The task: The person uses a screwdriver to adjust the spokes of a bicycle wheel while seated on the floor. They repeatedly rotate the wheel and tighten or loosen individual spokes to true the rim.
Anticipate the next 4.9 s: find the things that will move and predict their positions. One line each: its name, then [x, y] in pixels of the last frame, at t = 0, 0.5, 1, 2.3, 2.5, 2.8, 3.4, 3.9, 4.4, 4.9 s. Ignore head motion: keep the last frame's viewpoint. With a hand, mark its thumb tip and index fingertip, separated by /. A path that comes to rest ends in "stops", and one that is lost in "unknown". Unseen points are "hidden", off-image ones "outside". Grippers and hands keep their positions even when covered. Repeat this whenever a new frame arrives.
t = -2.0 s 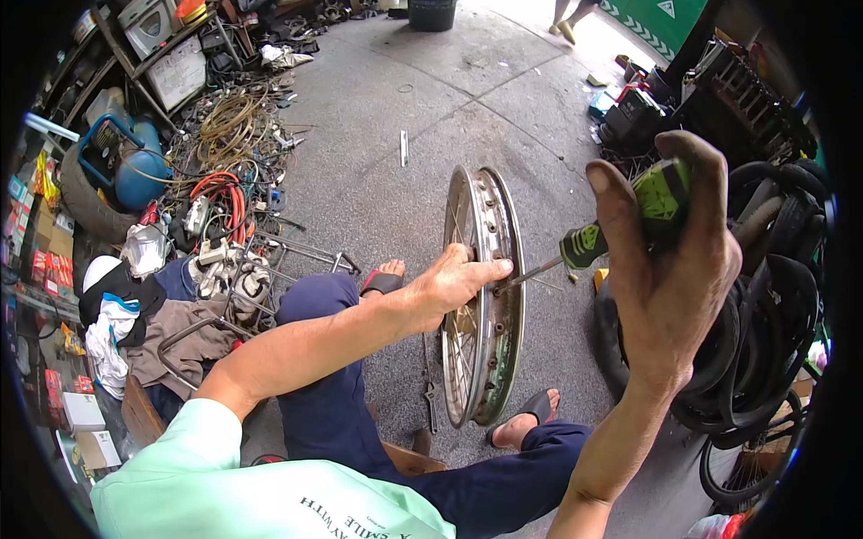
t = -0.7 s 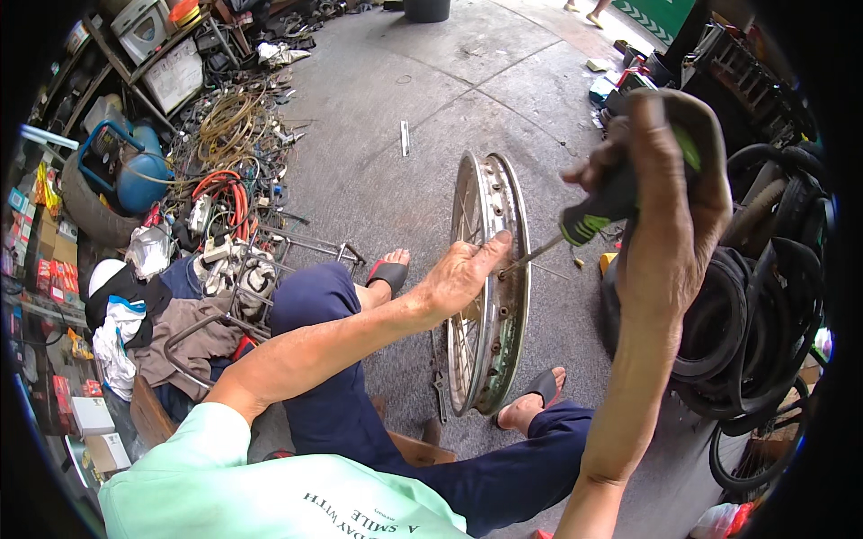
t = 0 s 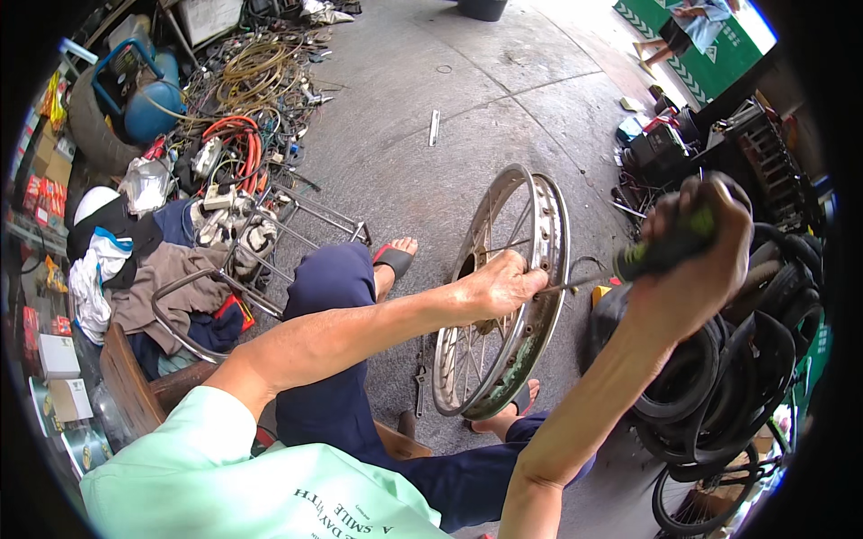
green and black screwdriver: [645, 256] [645, 261] [640, 262] [641, 268] [662, 276] [656, 273] [657, 272] [651, 277] [656, 275] [666, 285]
left hand: [546, 278]/[516, 293] [555, 279]/[534, 282] [558, 278]/[530, 288] [554, 276]/[519, 292] [554, 277]/[523, 292] [554, 278]/[525, 290] [552, 280]/[526, 294] [554, 279]/[527, 292] [553, 280]/[529, 293] [563, 279]/[536, 287]
right hand: [728, 184]/[699, 173] [690, 208]/[699, 213] [685, 228]/[705, 209] [691, 247]/[706, 214] [712, 245]/[722, 220] [705, 246]/[712, 229] [714, 235]/[722, 230] [712, 249]/[716, 237] [711, 247]/[720, 222] [723, 251]/[732, 232]

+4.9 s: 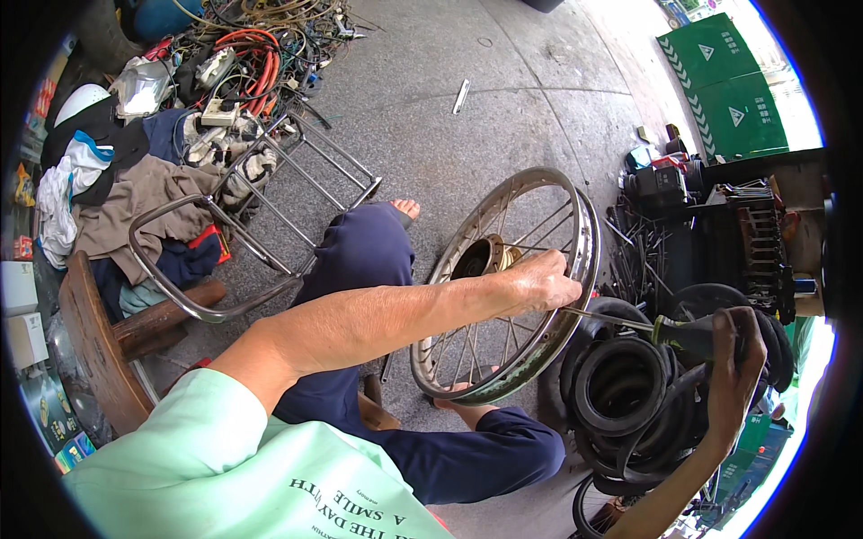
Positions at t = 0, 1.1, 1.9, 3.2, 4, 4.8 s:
silver spoked wheel rim: [506, 286] [509, 287] [524, 295] stops
green and black screwdriver: [666, 330] [662, 336] [670, 339] [677, 350] [681, 358] [682, 346]
left hand: [580, 296]/[548, 293] [583, 282]/[562, 294] [529, 307]/[537, 303] [525, 294]/[534, 304] [538, 299]/[550, 297] [528, 297]/[538, 300]
right hand: [720, 323]/[729, 309] [722, 320]/[725, 325] [711, 338]/[729, 322] [708, 350]/[732, 323] [704, 363]/[730, 329] [706, 340]/[724, 315]

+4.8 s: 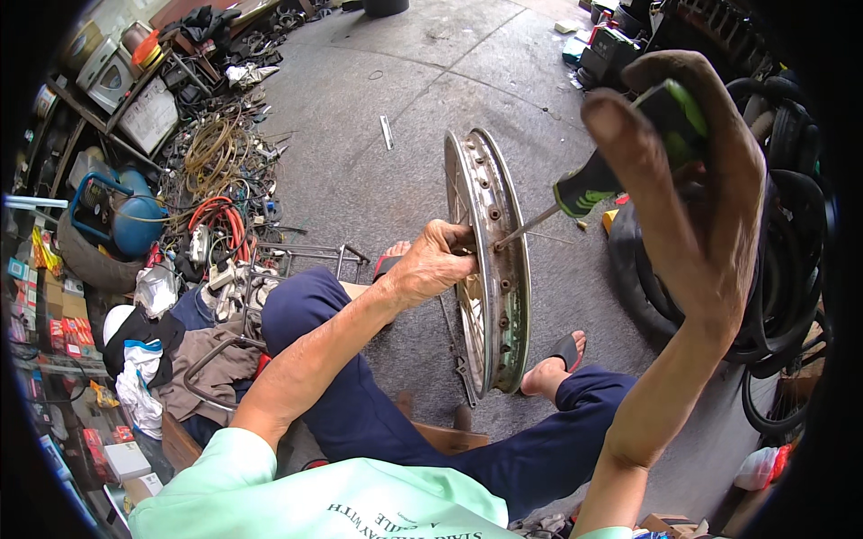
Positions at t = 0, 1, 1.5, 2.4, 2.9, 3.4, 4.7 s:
green and black screwdriver: [600, 178] [604, 173] [602, 174] [641, 311] [539, 307] [552, 332] [540, 333]
left hand: [486, 258]/[501, 253] [470, 229]/[462, 205] [495, 260]/[500, 242] [514, 248]/[509, 234] [434, 176]/[434, 186] [462, 297]/[458, 289] [504, 287]/[516, 272]
right hand: [609, 138]/[631, 87] [626, 129]/[656, 89] [630, 135]/[657, 100] [696, 247]/[692, 253] [512, 290]/[538, 288] [533, 286]/[545, 294] [527, 279]/[542, 287]

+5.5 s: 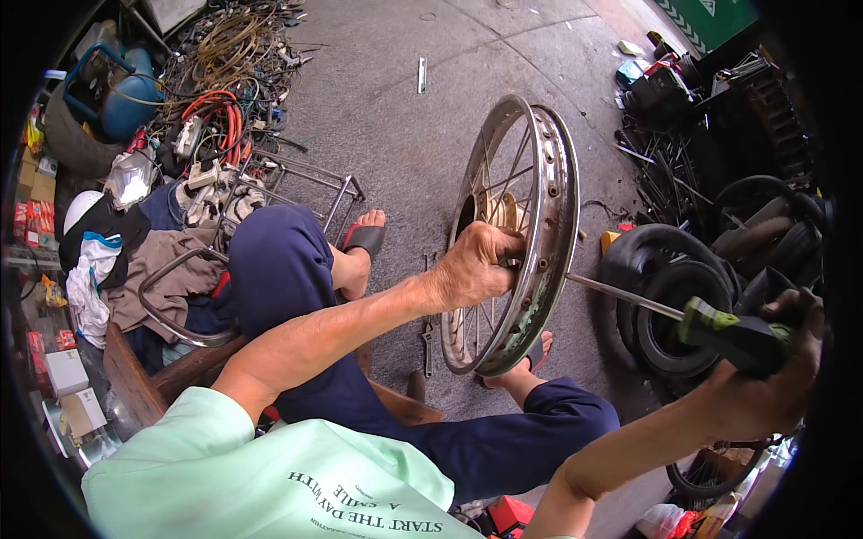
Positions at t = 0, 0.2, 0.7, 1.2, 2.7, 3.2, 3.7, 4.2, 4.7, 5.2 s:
silver spoked wheel rim: [510, 236] [510, 235] [510, 236] [514, 239] [514, 224] [512, 230] [490, 251] [494, 250] [494, 250] [486, 256]
green and black screwdriver: [701, 323] [675, 297] [669, 299] [667, 273] [713, 224] [660, 182] [620, 185] [622, 196] [631, 195] [626, 202]
left hand: [524, 275]/[538, 266] [521, 279]/[535, 270] [518, 277]/[529, 272] [529, 288]/[531, 283] [557, 174]/[545, 186] [558, 183]/[556, 216] [545, 199]/[541, 237] [542, 179]/[546, 218] [540, 189]/[535, 225] [553, 200]/[545, 238]
right hand: [797, 324]/[810, 295] [792, 287]/[777, 253] [787, 282]/[773, 251] [750, 224]/[755, 190] [796, 124]/[752, 127] [728, 67]/[688, 79] [775, 107]/[719, 113] [748, 90]/[696, 89] unknown

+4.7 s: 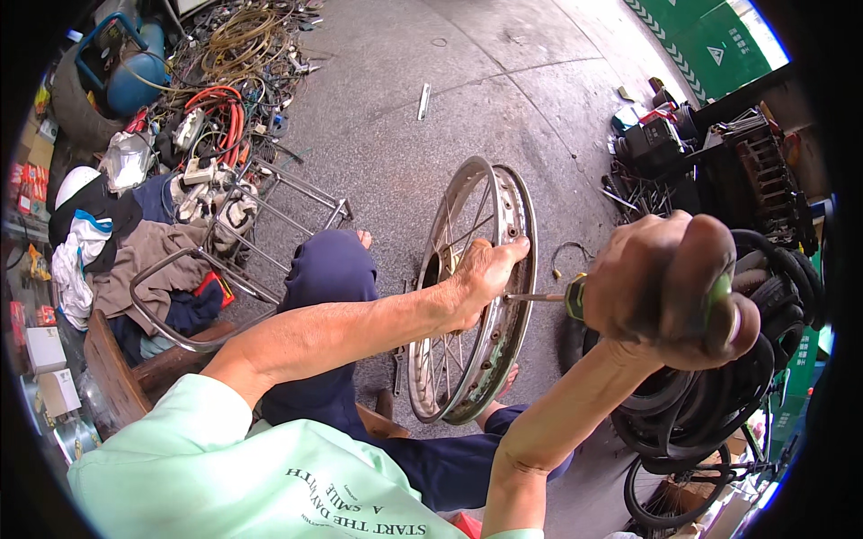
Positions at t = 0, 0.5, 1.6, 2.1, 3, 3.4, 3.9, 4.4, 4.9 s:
silver spoked wheel rim: [472, 291] [465, 297] stops
green and black screwdriver: [589, 298] [587, 296] [606, 288] [597, 302] [596, 275] [618, 286] [603, 272] [597, 279] [614, 276]
left hand: [522, 240]/[512, 272] [532, 253]/[520, 285] [542, 252]/[531, 283] [545, 252]/[534, 286] [545, 252]/[535, 280] [551, 258]/[542, 283] [546, 254]/[542, 276] [543, 249]/[542, 277] [551, 253]/[548, 270]
right hand: [760, 318]/[676, 312] [734, 266]/[694, 235] [665, 228]/[692, 231] [757, 273]/[716, 251] [652, 226]/[685, 219] [674, 264]/[698, 223] [658, 226]/[687, 200] [660, 244]/[684, 215] [670, 243]/[694, 208]

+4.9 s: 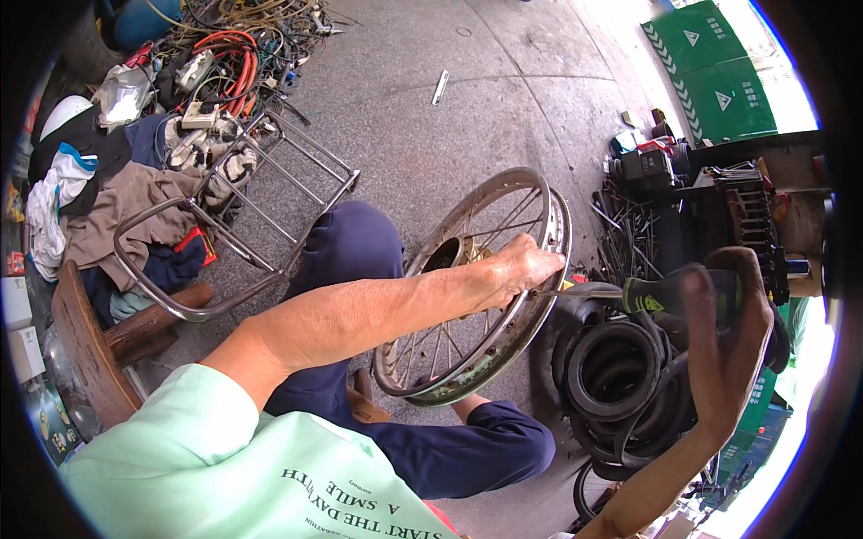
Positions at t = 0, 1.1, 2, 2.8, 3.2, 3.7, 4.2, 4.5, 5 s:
silver spoked wheel rim: [472, 286] [488, 288] [492, 297] [491, 296] [495, 303] [497, 295] [501, 301] [502, 305] [497, 289]
green and black screwdriver: [642, 296] [651, 289] [666, 305] [665, 317] [657, 380] [509, 346] [499, 342] [484, 349] [505, 340]
left hand: [564, 262]/[558, 277] [526, 295]/[544, 253] [526, 294]/[530, 278] [518, 298]/[523, 280] [522, 301]/[526, 288] [521, 274]/[532, 263] [516, 278]/[520, 268] [517, 271]/[521, 266] [522, 280]/[527, 268]
right hand: [694, 280]/[712, 256] [700, 262]/[709, 261] [681, 296]/[714, 278] [666, 314]/[713, 282] [702, 388]/[710, 374] [496, 314]/[509, 288] [498, 309]/[505, 274] [493, 306]/[507, 264] [498, 311]/[506, 273]

